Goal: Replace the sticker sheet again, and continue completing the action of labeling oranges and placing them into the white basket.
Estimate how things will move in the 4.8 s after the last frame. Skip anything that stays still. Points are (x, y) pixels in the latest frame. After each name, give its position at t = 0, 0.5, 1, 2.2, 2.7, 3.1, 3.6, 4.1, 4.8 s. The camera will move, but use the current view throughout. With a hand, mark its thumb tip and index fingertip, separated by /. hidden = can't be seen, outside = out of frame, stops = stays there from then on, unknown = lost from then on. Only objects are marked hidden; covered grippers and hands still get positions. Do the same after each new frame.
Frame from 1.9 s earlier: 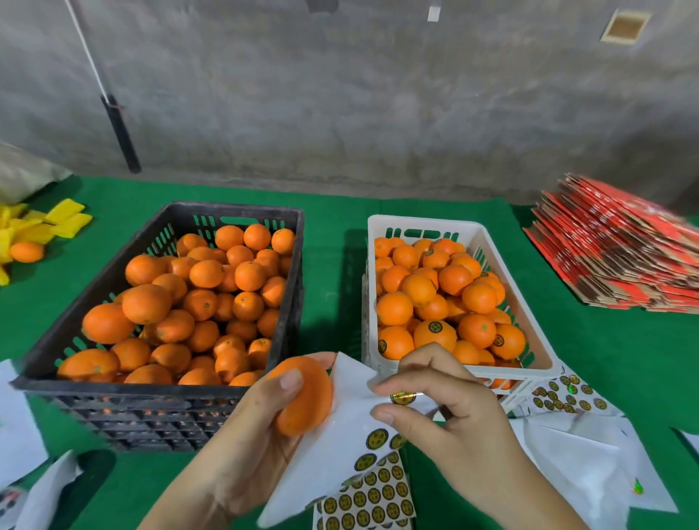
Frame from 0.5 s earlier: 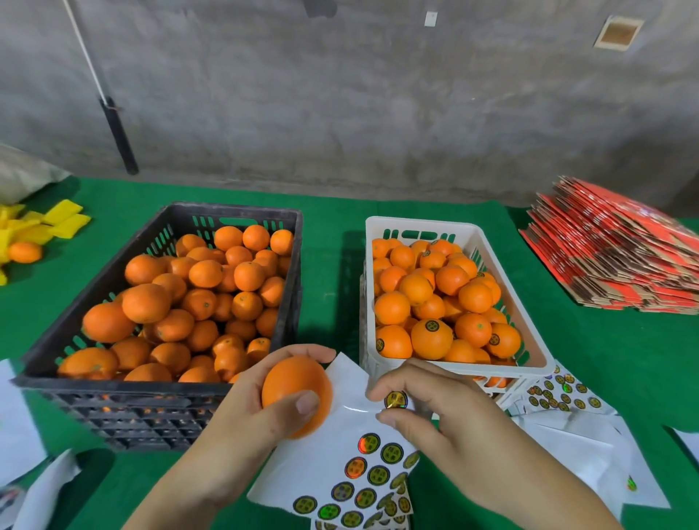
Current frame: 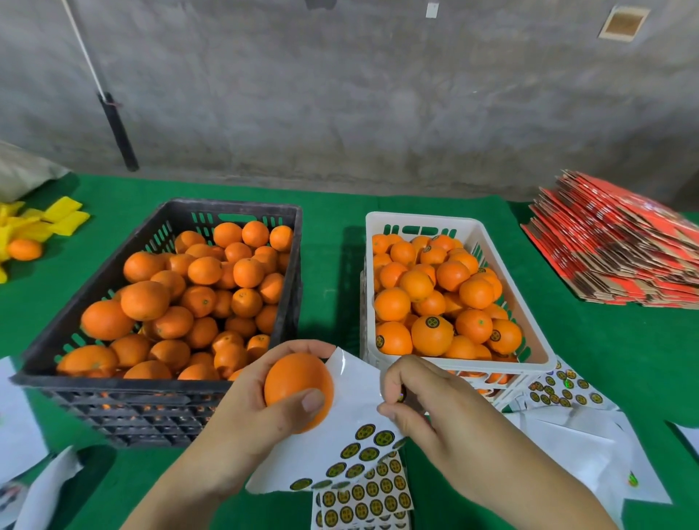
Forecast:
partly used sticker sheet: (341, 428) (339, 412) (352, 428) (355, 336) (369, 376) (378, 393) (350, 365) (383, 377) (430, 416)
orange: (298, 391) (294, 380) (303, 392) (382, 424) (455, 341) hidden hidden hidden hidden
orange: hidden hidden hidden hidden hidden hidden hidden (276, 320) (370, 426)
left hand: (323, 407)/(327, 348) (319, 382)/(320, 338) (328, 406)/(328, 344) (372, 382)/(379, 379) (319, 348)/(331, 351) (321, 334)/(327, 348) (212, 380)/(195, 387) (280, 298)/(289, 300) (397, 423)/(372, 392)
right hand: (380, 410)/(389, 406) (391, 396)/(381, 369) (407, 408)/(395, 389) (368, 469)/(374, 372) (463, 343)/(455, 319) (403, 366)/(373, 344) (372, 361)/(357, 335) (399, 361)/(385, 322) (423, 375)/(412, 359)

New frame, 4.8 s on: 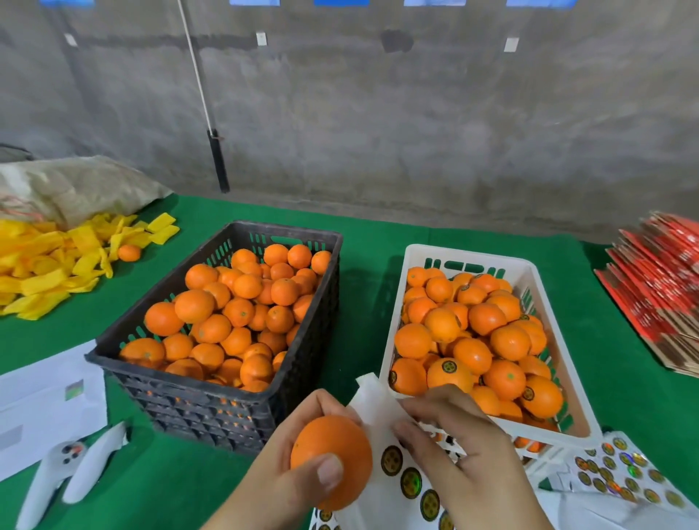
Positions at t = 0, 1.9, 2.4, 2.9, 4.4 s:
partly used sticker sheet: (393, 464) (423, 435) (431, 450) (438, 444) (441, 349)
orange: (331, 460) (363, 435) (368, 435) (374, 436) (412, 392)
left hand: (349, 462)/(348, 426) (398, 429)/(385, 385) unknown
right hand: (394, 420)/(388, 401) (421, 378)/(411, 391) (417, 403)/(416, 387) (458, 378)/(434, 370) (474, 390)/(475, 374)

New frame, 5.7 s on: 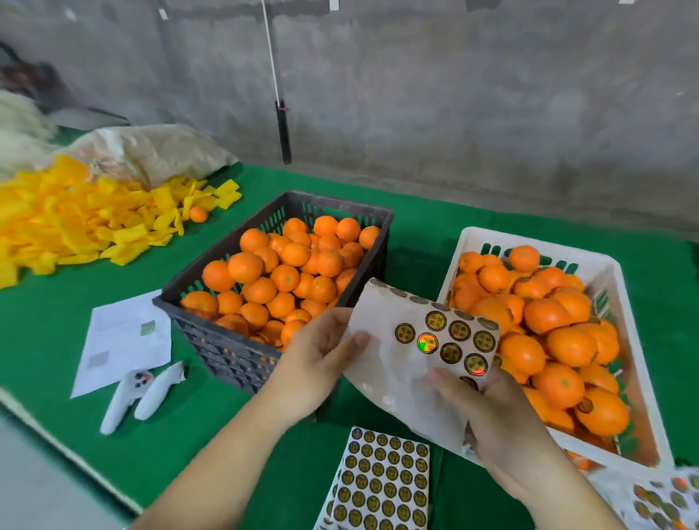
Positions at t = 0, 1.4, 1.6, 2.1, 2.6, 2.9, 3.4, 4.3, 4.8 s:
partly used sticker sheet: (421, 361) (444, 409) (438, 410) (441, 429) (438, 374) (422, 379) (431, 351) (402, 377) (422, 361)
orange: hidden (346, 401) (360, 416) (389, 435) (391, 420) (398, 411) (404, 414) (513, 278) (513, 278)
left hand: (363, 331)/(370, 321) (381, 391)/(386, 371) (400, 397)/(406, 384) (425, 450)/(438, 430) (397, 378)/(415, 395) (380, 373)/(423, 395) (387, 379)/(445, 394) (369, 352)/(381, 330) (271, 304)/(287, 275)
right hand: (428, 373)/(425, 338) (475, 424)/(477, 364) (477, 419)/(523, 344) (455, 404)/(446, 396) (424, 434)/(418, 421) (406, 473)/(404, 455) (417, 443)/(417, 399) (448, 352)/(433, 331) (464, 377)/(459, 341)

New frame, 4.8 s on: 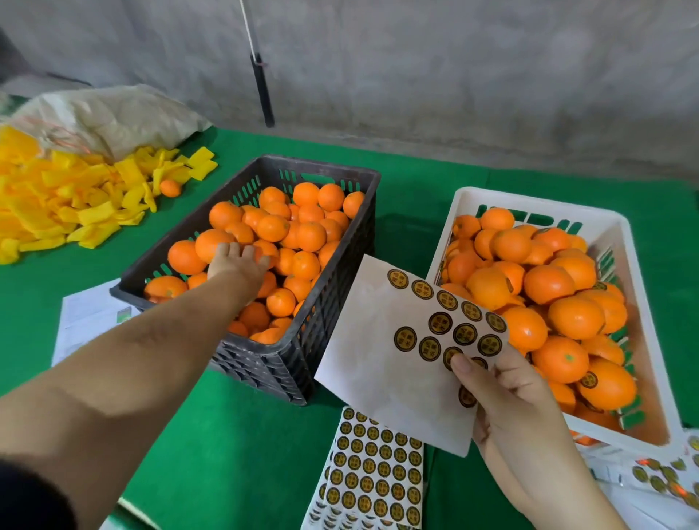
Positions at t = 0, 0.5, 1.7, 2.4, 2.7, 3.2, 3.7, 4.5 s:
partly used sticker sheet: (410, 352) (405, 370) outside (409, 402) (397, 498) (426, 407) (400, 421) (417, 409)
orange: (214, 244) (211, 245) outside (358, 474) (374, 443) (520, 346) (504, 253) (504, 253)
round gold sticker: hidden hidden (447, 431) (383, 439) (378, 417) (445, 324) (495, 255) (495, 255)
left hand: (247, 286)/(264, 253) (244, 286)/(258, 246) (419, 529)/(385, 361) (432, 511)/(379, 352) (364, 378)/(390, 366) (370, 386)/(388, 401) (357, 350)/(365, 366) (309, 288)/(289, 289)
right hand: (457, 369)/(451, 327) (449, 382)/(446, 338) (456, 436)/(449, 418) (417, 459)/(391, 421) (371, 494)/(380, 407) (505, 375)/(542, 315) (424, 387)/(408, 354) (466, 411)/(455, 360)

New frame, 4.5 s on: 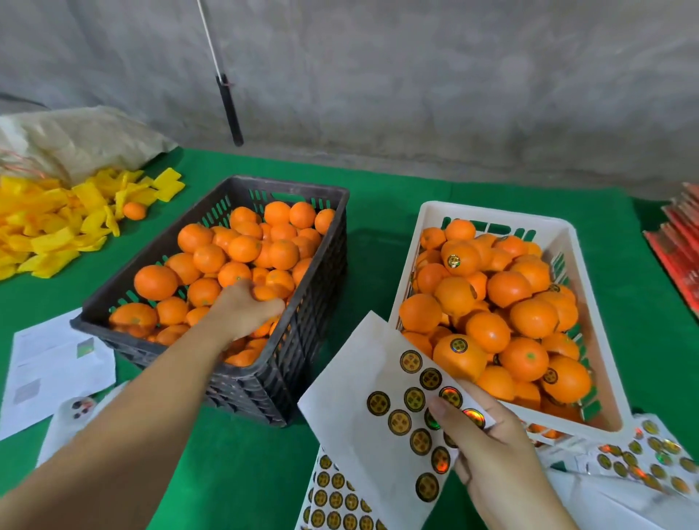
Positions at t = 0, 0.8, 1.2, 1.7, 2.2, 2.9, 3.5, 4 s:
partly used sticker sheet: (391, 417) (392, 483) (394, 490) (392, 492) (400, 488) (401, 508) (406, 497) outside
orange: (268, 297) (330, 462) (333, 476) (328, 501) (343, 486) (364, 482) (362, 483) (352, 461)
round gold sticker: hidden (394, 441) (406, 431) (400, 440) (408, 448) hidden hidden hidden
left hand: (283, 307)/(263, 308) (354, 522)/(379, 413) (371, 505)/(373, 408) outside/(373, 436) outside/(387, 431) (411, 518)/(398, 431) (408, 520)/(392, 436) (361, 415)/(375, 423)
right hand: (435, 414)/(424, 367) (403, 450)/(406, 393) (401, 452)/(387, 424) (410, 435)/(393, 398) (403, 450)/(407, 394) (413, 461)/(429, 491) (417, 425)/(408, 436) (387, 441)/(380, 435)

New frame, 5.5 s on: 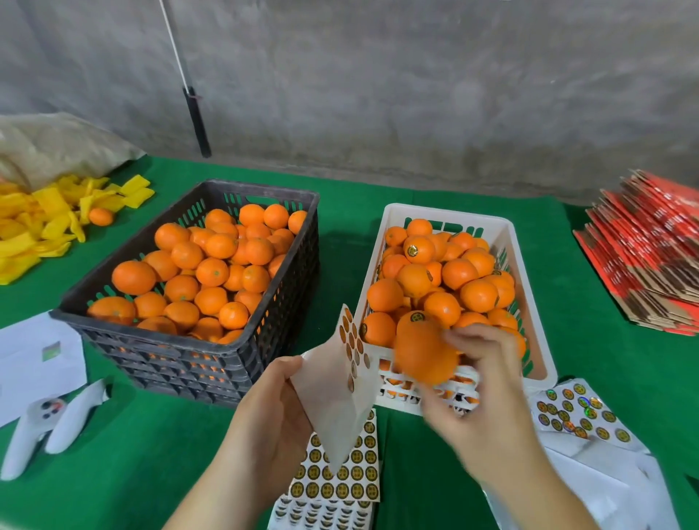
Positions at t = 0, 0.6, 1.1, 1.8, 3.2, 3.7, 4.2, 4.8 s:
partly used sticker sheet: (336, 388) (348, 386) (352, 371) (359, 352) (357, 350) (352, 332) (348, 319) (353, 332)
orange: (426, 350) (501, 354) stops
orange: hidden hidden hidden (254, 280) (330, 377) (335, 368) (380, 318) (470, 215)
left hand: (299, 360)/(332, 358) (312, 306)/(317, 318) unknown
right hand: (412, 392)/(441, 337) (372, 382)/(373, 351) unknown

